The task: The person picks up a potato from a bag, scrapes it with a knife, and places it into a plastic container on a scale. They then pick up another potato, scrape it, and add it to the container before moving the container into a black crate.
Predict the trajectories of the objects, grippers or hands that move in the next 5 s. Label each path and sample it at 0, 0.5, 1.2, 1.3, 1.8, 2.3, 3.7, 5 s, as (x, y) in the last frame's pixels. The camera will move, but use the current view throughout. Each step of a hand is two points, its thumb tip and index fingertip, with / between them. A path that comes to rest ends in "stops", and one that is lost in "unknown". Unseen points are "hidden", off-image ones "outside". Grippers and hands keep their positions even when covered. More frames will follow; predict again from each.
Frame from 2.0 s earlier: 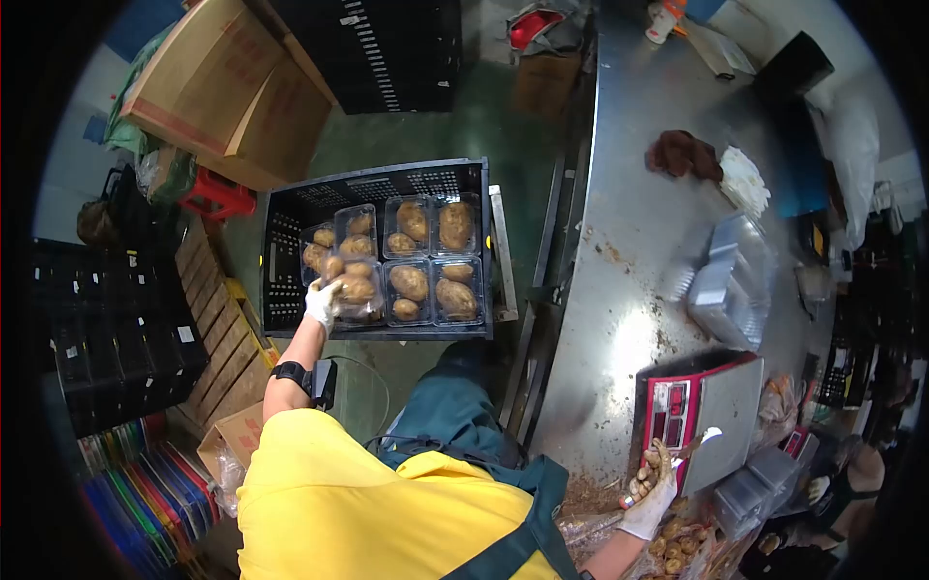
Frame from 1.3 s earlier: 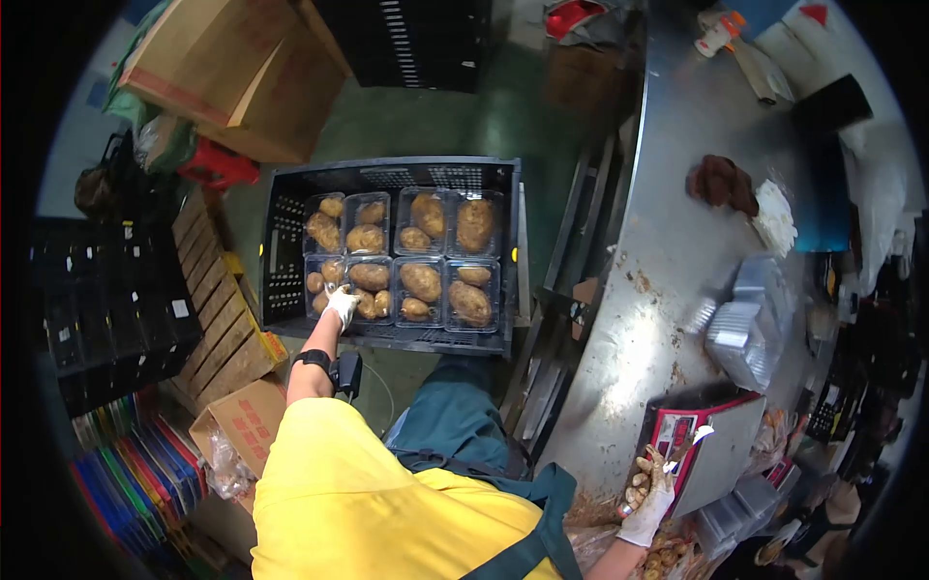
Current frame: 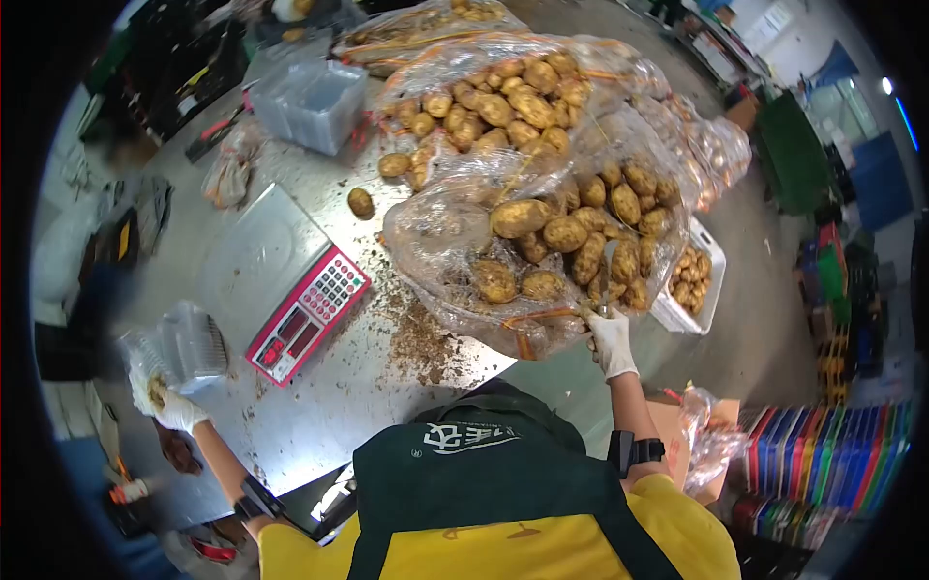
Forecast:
small curved knife: (604, 294) (606, 288) (630, 303) (627, 290) (523, 254) (511, 259) (490, 276) (502, 269)
clear plastic clamshell container: (167, 352) (271, 250) (264, 259) stops
oblong brown potato: (520, 217) (520, 217) (526, 216) (528, 218) (469, 259) (461, 262) (449, 247) (437, 261)
left hand: (155, 379)/(153, 372) (295, 303)/(294, 271) (538, 215)/(531, 210) (529, 206)/(538, 213) (453, 229)/(481, 231) (445, 234)/(461, 230) (427, 229)/(449, 226) (416, 235)/(447, 235)
right hand: (584, 309)/(587, 313) (588, 299)/(582, 301) (611, 317)/(607, 314) (607, 304)/(602, 299) (518, 266)/(525, 254) (514, 276)/(520, 272) (493, 297)/(501, 285) (505, 287)/(512, 276)

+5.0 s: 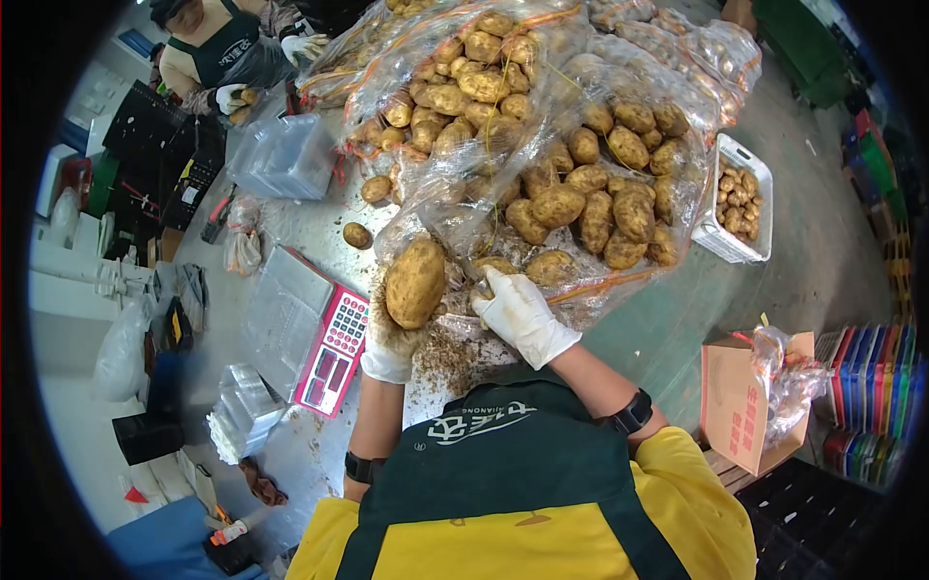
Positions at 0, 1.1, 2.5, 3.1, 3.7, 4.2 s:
small curved knife: (469, 278) (420, 331) (429, 315) (422, 322) (466, 285) (487, 257)
oblong brown potato: (415, 283) (369, 312) (396, 305) (385, 298) (281, 337) (279, 341)
left hand: (377, 271)/(411, 258) (380, 282)/(399, 290) (372, 275)/(396, 266) (359, 272)/(386, 260) (278, 330)/(263, 317) (360, 171)/(356, 164)
right hand: (475, 298)/(484, 282) (443, 364)/(442, 350) (441, 336)/(444, 321) (433, 362)/(432, 348) (464, 306)/(463, 289) (479, 278)/(490, 273)

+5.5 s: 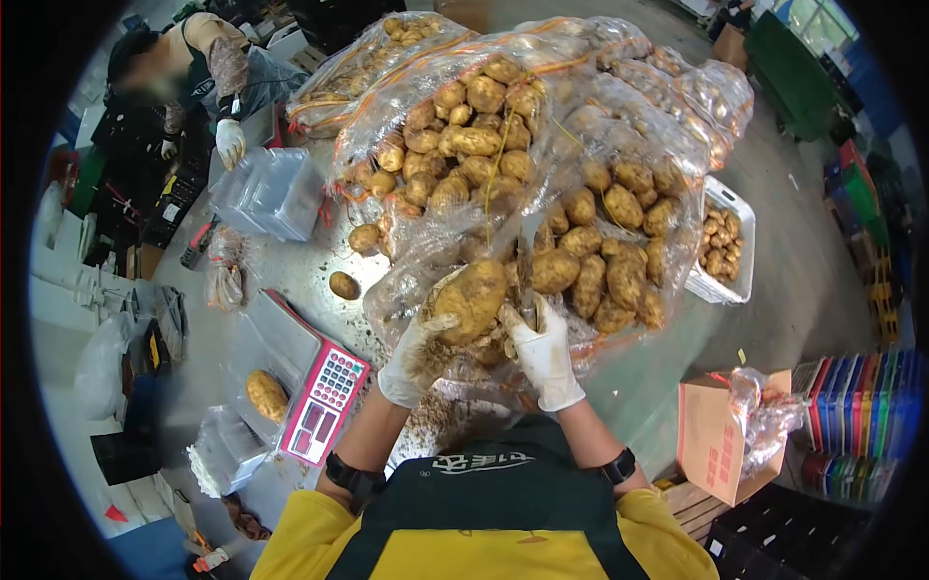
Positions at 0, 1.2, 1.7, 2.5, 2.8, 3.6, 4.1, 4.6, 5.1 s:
small curved knife: (524, 287) (563, 339) (754, 308) (670, 339) (654, 322) (518, 332) (518, 352) (513, 336) (542, 323)
large brown potato: (470, 302) (517, 369) (786, 273) hidden hidden hidden hidden hidden hidden
large muddy yellow potato: (476, 141) (476, 141) (476, 141) (482, 137) (456, 154) (491, 346) (502, 357) (510, 341) (501, 334)
left hand: (457, 320)/(463, 285) (515, 398)/(504, 341) (472, 307)/(470, 286) (461, 153)/(486, 126) (429, 149)/(453, 151) (472, 333)/(478, 313) (466, 340)/(487, 331) (473, 318)/(505, 304) (457, 313)/(496, 300)
right hand: (503, 311)/(506, 295) (532, 371)/(529, 374) (777, 288)/(757, 270) (660, 332)/(646, 332) (645, 320)/(634, 322) (520, 360)/(531, 337) (516, 379)/(536, 329) (516, 373)/(543, 321) (525, 361)/(549, 316)

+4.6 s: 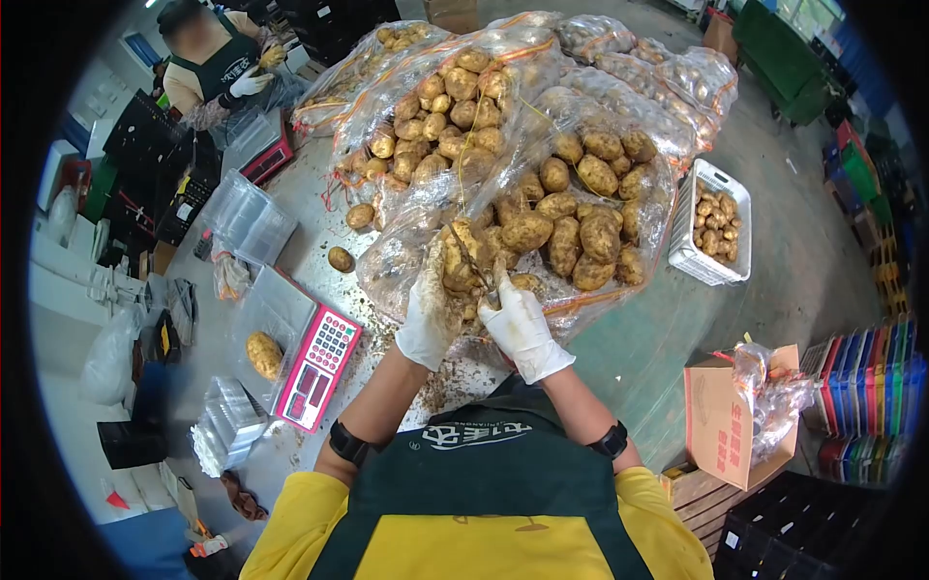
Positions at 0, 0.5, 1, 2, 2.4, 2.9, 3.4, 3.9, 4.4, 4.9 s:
small curved knife: (478, 270) (505, 259) (510, 255) (512, 252) (506, 257) (498, 264) (525, 246) (514, 260) (518, 262) (510, 255)
large muddy yellow potato: (463, 257) (455, 252) (456, 251) (460, 266) (456, 254) (458, 245) (453, 256) (453, 265) (461, 264) (446, 269)
left hand: (435, 246)/(466, 237) (422, 244)/(458, 234) (424, 248)/(460, 237) (430, 253)/(450, 242) (427, 248)/(447, 238) (433, 247)/(459, 236) (421, 252)/(455, 241) (431, 257)/(443, 233) (464, 286)/(448, 229) (440, 289)/(429, 243)
right hand: (482, 307)/(504, 255) (490, 294)/(512, 254) (491, 299)/(521, 244) (500, 303)/(517, 247) (492, 304)/(520, 247) (483, 308)/(509, 251) (516, 279)/(538, 235) (483, 280)/(493, 249) (491, 275)/(493, 256) (480, 285)/(475, 277)

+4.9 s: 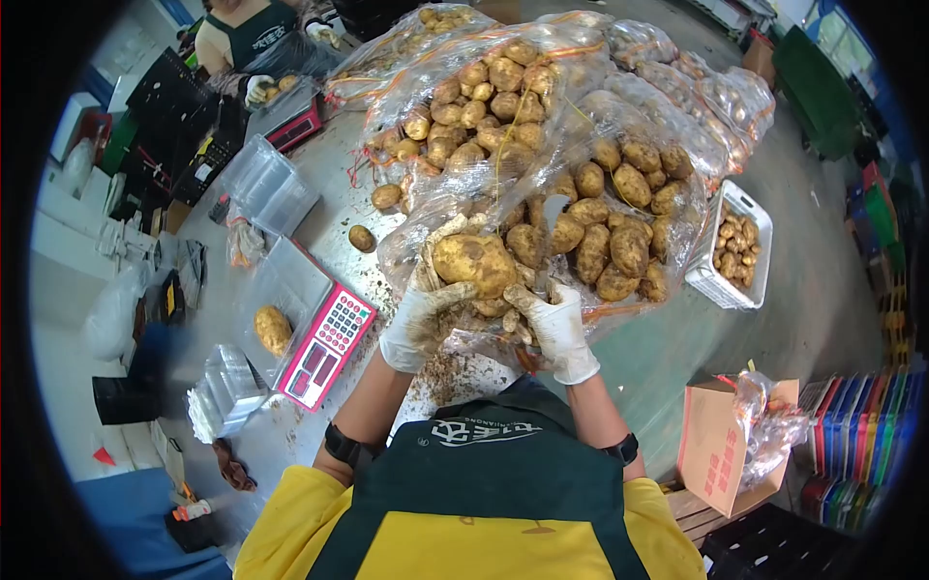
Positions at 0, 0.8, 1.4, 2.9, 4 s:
small curved knife: (547, 261) (496, 264) (522, 260) (391, 258) (310, 292)
clear plastic clamshell container: (283, 307) (283, 307) (283, 307) (285, 311) (270, 325)
large muddy yellow potato: (476, 265) (456, 275) (454, 280) (269, 335) (269, 335)
left hand: (474, 289)/(466, 238) (463, 297)/(435, 249) (450, 300)/(429, 255) (221, 323)/(233, 322) (230, 368)/(229, 364)
right hand: (514, 288)/(509, 279) (484, 314)/(504, 257) (504, 288)/(517, 255) (382, 288)/(386, 286) (302, 297)/(311, 295)

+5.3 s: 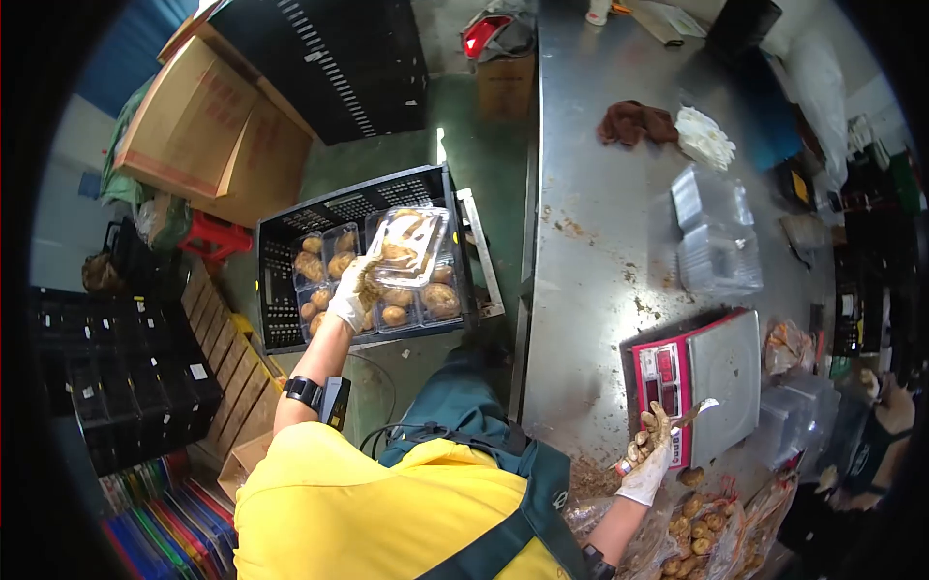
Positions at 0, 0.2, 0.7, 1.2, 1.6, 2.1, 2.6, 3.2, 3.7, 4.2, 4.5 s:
small curved knife: (678, 422) (668, 401) (676, 428) (647, 493) (595, 579) outside (534, 577) (541, 576) outside outside (534, 570)
clear plastic clamshell container: (406, 246) (390, 240) (426, 221) hidden hidden hidden hidden hidden hidden hidden hidden
oblong brown potato: (408, 228) (389, 227) (425, 206) hidden hidden hidden hidden hidden hidden hidden hidden
large muddy yellow potato: (398, 257) (389, 248) (431, 229) hidden hidden hidden hidden hidden hidden hidden hidden
clear plastic clamshell container: (714, 232) (714, 232) (714, 232) (722, 235) (714, 228) (729, 393) (727, 408) stops
left hand: (379, 254)/(388, 253) (367, 253)/(371, 253) (435, 217)/(436, 207) (730, 289)/(732, 282) (719, 243)/(719, 244) (699, 402)/(703, 404) (581, 571)/(588, 577) (567, 546)/(582, 555) stops
right hand: (668, 416)/(657, 406) (654, 398)/(644, 390) (657, 426)/(649, 419) (639, 484)/(635, 479) (594, 571)/(595, 562) (550, 577)/(551, 571) (538, 569)/(539, 565) (540, 570)/(542, 565) (530, 573)/(531, 568) (532, 575)/(535, 569) (530, 562)/(531, 557)

